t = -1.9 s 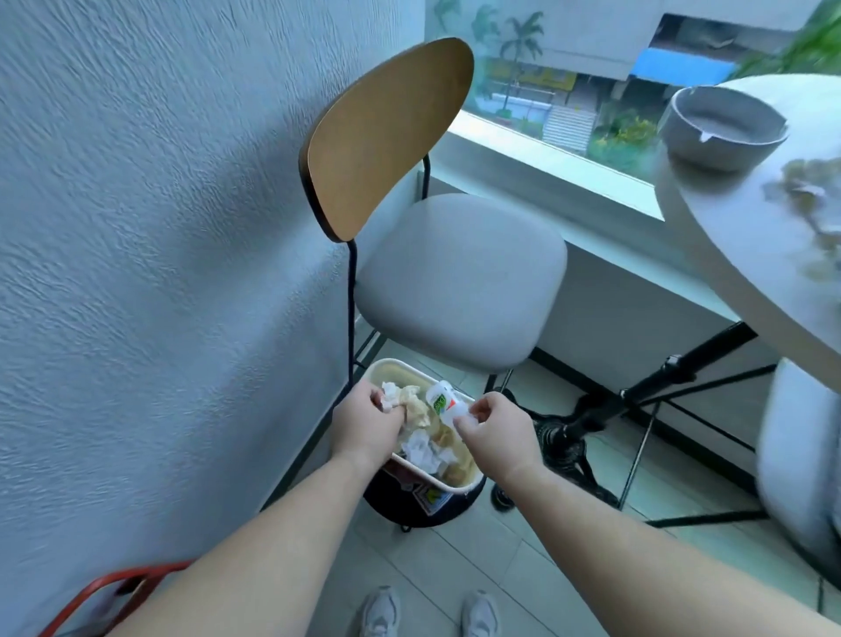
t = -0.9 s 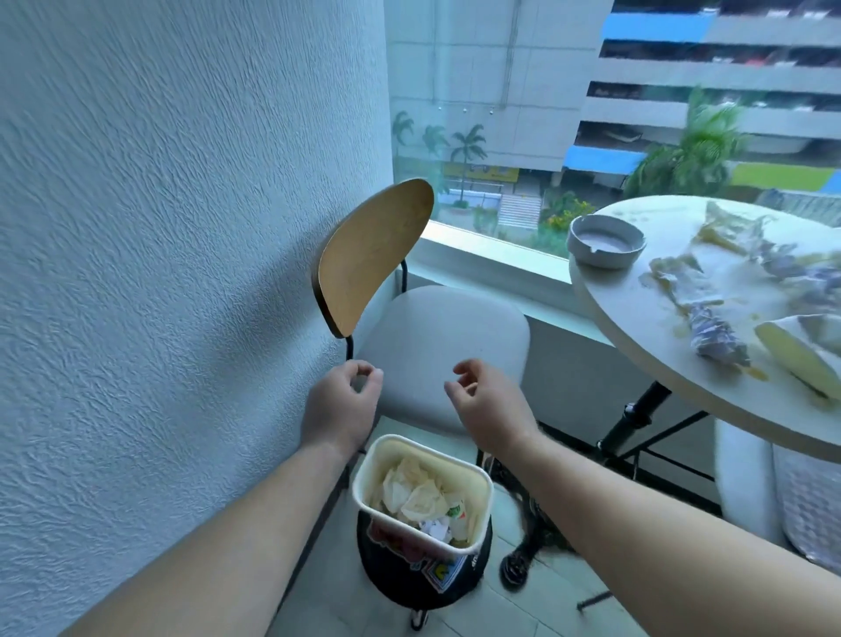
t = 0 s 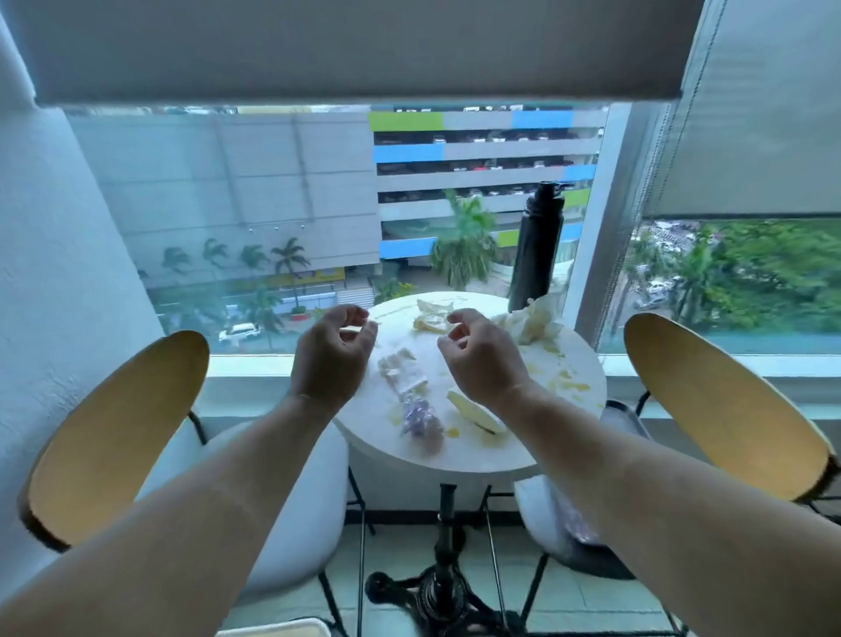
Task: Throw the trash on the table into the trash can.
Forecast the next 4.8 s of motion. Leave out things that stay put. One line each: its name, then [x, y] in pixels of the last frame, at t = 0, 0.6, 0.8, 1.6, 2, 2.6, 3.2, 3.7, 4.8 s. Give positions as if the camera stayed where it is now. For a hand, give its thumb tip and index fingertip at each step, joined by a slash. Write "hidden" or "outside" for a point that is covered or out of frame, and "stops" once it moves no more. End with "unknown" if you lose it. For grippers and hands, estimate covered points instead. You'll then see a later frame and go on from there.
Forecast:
crumpled purple-white paper: [481, 344] [481, 344] [481, 344] [474, 313] [468, 298] [445, 290] [320, 312] [139, 470] outside
large stained tissue: [531, 322] [531, 322] [526, 317] [528, 296] [523, 290] [497, 293] [393, 306] [220, 457] outside
left hand: [369, 323]/[366, 320] [463, 323]/[482, 310] [475, 345]/[513, 335] [464, 312]/[482, 311] [459, 297]/[462, 284] [443, 290]/[447, 275] [329, 319]/[309, 310] [171, 464]/[152, 461] outside
right hand: [445, 336]/[447, 321] [543, 316]/[535, 304] [543, 313]/[536, 295] [557, 288]/[545, 286] [558, 282]/[542, 266] [512, 296]/[511, 279] [397, 294]/[393, 285] [216, 445]/[223, 440] outside

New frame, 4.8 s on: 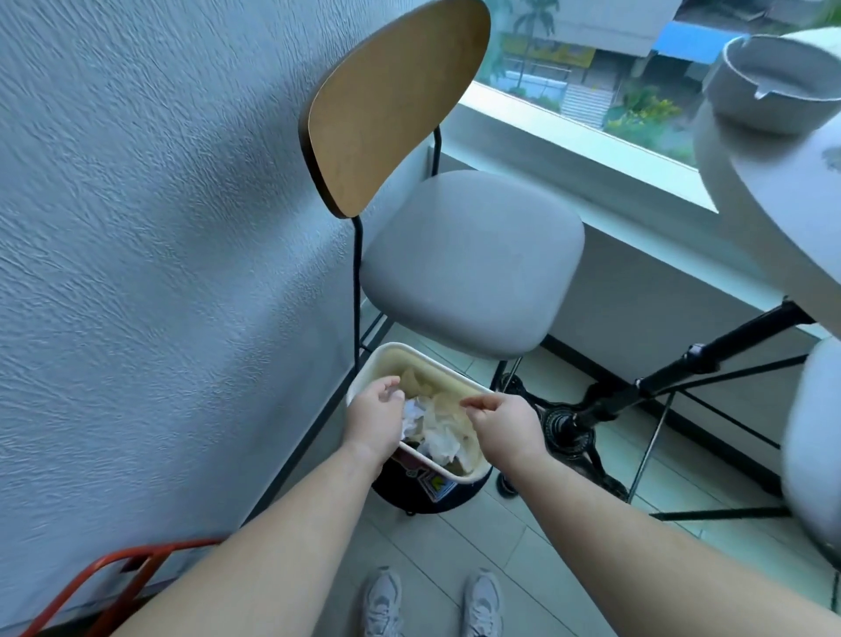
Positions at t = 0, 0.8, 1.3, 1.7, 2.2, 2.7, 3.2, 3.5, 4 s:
left hand: [395, 392]/[401, 379] [362, 269]/[378, 283] [630, 19]/[638, 43] outside outside outside outside outside outside
right hand: [473, 408]/[457, 407] [490, 280]/[477, 271] outside outside outside outside outside outside outside

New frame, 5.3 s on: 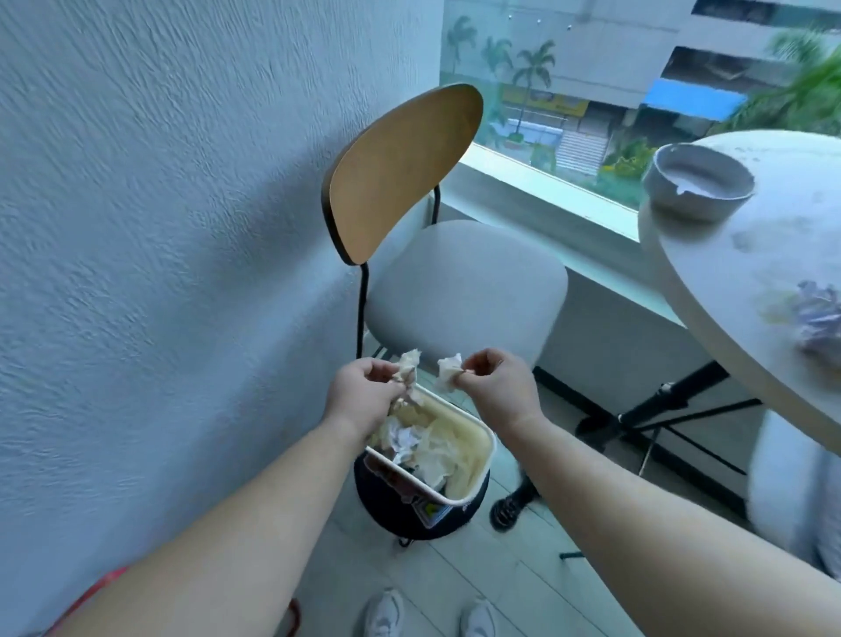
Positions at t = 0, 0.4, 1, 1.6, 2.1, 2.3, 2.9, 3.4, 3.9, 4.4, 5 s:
crumpled stained napkin: [406, 373] [405, 429] [386, 438] [386, 438] [386, 438] [386, 438] [386, 438] [386, 438] [386, 438] [386, 438] hidden
small crumpled tissue: [449, 370] [442, 432] [441, 469] [441, 469] [441, 469] [441, 469] [441, 469] [441, 469] [441, 469] [441, 469] hidden
crumpled purple-white paper: [819, 317] [819, 317] [819, 317] [819, 317] [819, 317] [819, 317] [817, 335] outside [750, 221] [469, 240] [415, 403]
crushed white paper cup: outside outside outside outside outside outside outside outside outside [573, 235] [462, 418]
left hand: [403, 390]/[398, 377] [406, 445]/[397, 431] [379, 413]/[379, 413] [418, 229]/[427, 227] [724, 188]/[729, 187] outside outside outside [758, 226]/[757, 186] [470, 234]/[459, 228] [407, 399]/[411, 396]
right hand: [458, 379]/[462, 374] [455, 443]/[451, 439] [474, 425]/[451, 420] [577, 268]/[553, 251] outside outside outside outside outside [619, 219]/[619, 208] [480, 395]/[482, 391]

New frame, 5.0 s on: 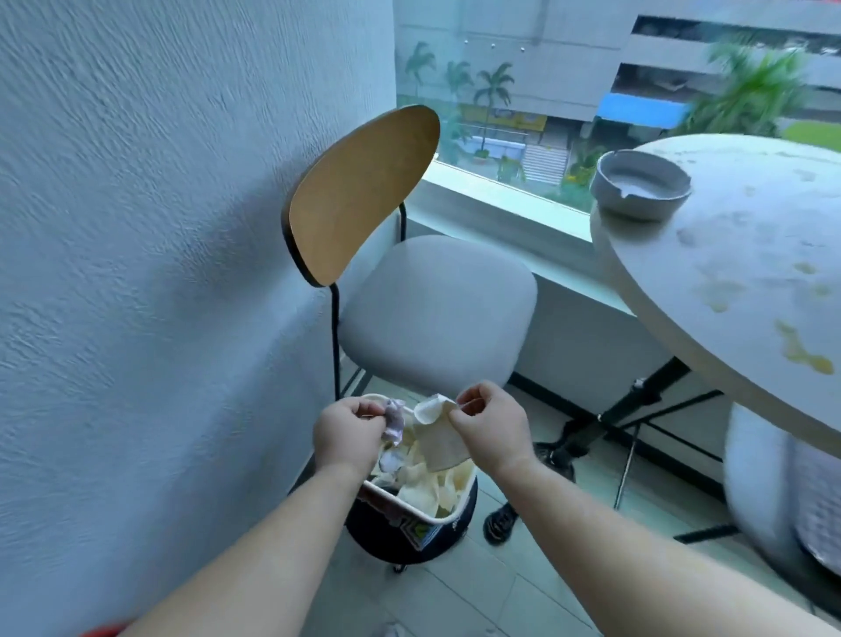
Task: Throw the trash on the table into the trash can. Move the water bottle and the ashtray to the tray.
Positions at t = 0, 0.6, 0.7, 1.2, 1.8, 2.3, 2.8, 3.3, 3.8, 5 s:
crumpled purple-white paper: [392, 422] [388, 465] [388, 465] [388, 465] hidden hidden hidden hidden hidden hidden
crushed white paper cup: [440, 432] [428, 475] [428, 475] [428, 475] hidden hidden hidden hidden hidden hidden
left hand: [383, 418]/[386, 415] [361, 454]/[371, 454] [362, 443]/[372, 462] [365, 394]/[364, 412] [502, 223]/[516, 238] outside outside outside outside outside
right hand: [455, 407]/[457, 403] [445, 439]/[443, 452] [446, 432]/[445, 455] [454, 390]/[457, 403] [697, 231]/[680, 254] outside outside outside outside outside

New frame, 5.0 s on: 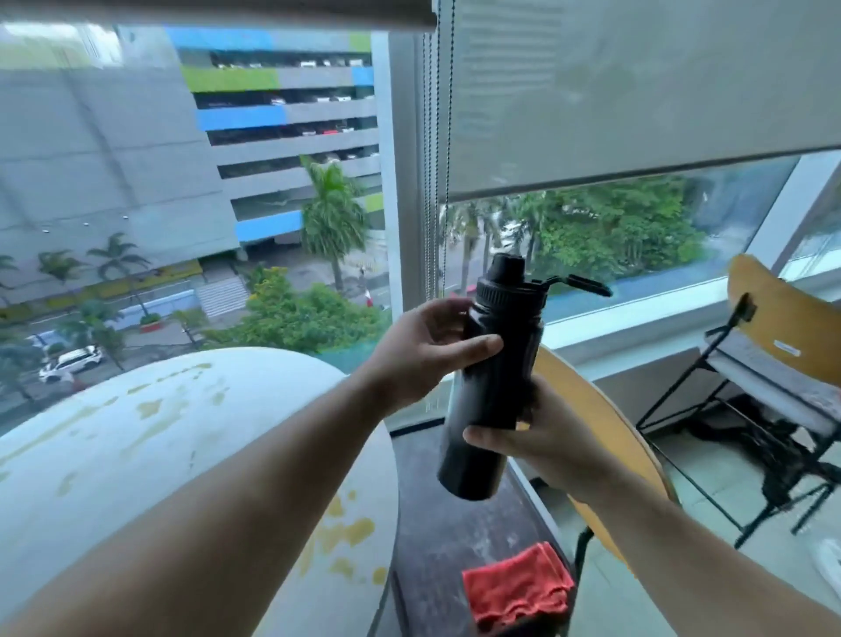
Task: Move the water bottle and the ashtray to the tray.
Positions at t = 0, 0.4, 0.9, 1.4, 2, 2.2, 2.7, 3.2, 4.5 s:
black water bottle: [491, 380] [491, 458] [487, 495] [474, 447] [467, 409] [467, 407] [468, 407] [465, 399] [465, 399]
left hand: [492, 344]/[488, 319] [424, 400]/[406, 396] [401, 402]/[375, 409] [401, 394]/[371, 406] [400, 394]/[371, 403] [400, 393]/[372, 403] [400, 395]/[373, 405] [396, 388]/[384, 400] outside
right hand: [471, 440]/[483, 381] [473, 506]/[490, 462] [481, 538]/[490, 510] [462, 478]/[479, 450] [456, 438]/[469, 420] [458, 435]/[471, 424] [466, 439]/[476, 430] [447, 413]/[451, 427] outside

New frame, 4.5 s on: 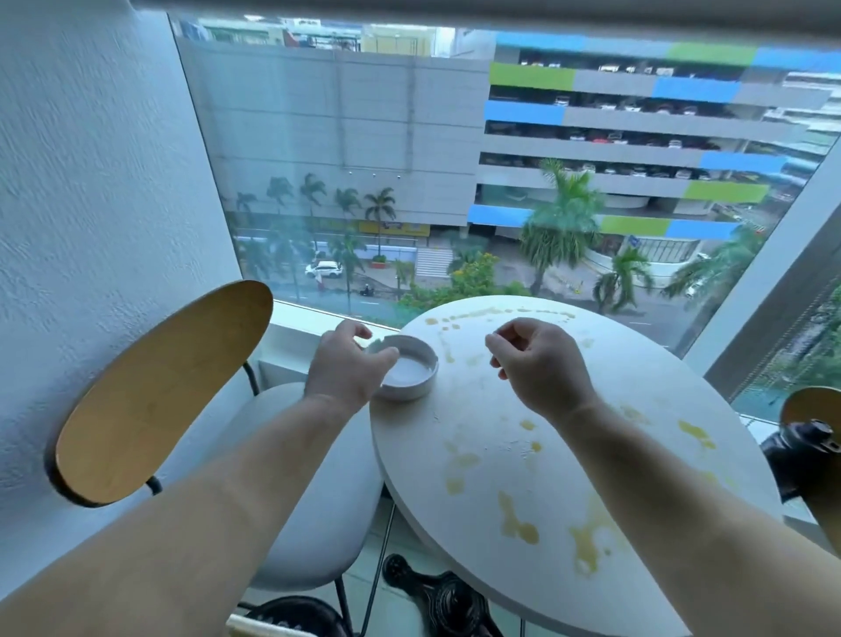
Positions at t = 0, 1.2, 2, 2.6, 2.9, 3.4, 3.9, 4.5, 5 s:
round white ashtray: [403, 366] [724, 395] [752, 569] [712, 587] [720, 590] [707, 556] [701, 503] [698, 492] [703, 495]
left hand: [394, 348]/[373, 339] [687, 361]/[676, 357] [774, 418]/[769, 419] [752, 429]/[741, 431] [758, 426]/[749, 428] [758, 423]/[745, 427] [758, 423]/[744, 424] stops
right hand: [493, 339]/[491, 354] [774, 401]/[777, 386] [777, 603]/[784, 580] [716, 610]/[729, 607] [711, 615]/[740, 606] [694, 576]/[722, 561] [686, 519]/[714, 520] [684, 503]/[713, 513] [746, 539]/[752, 533]

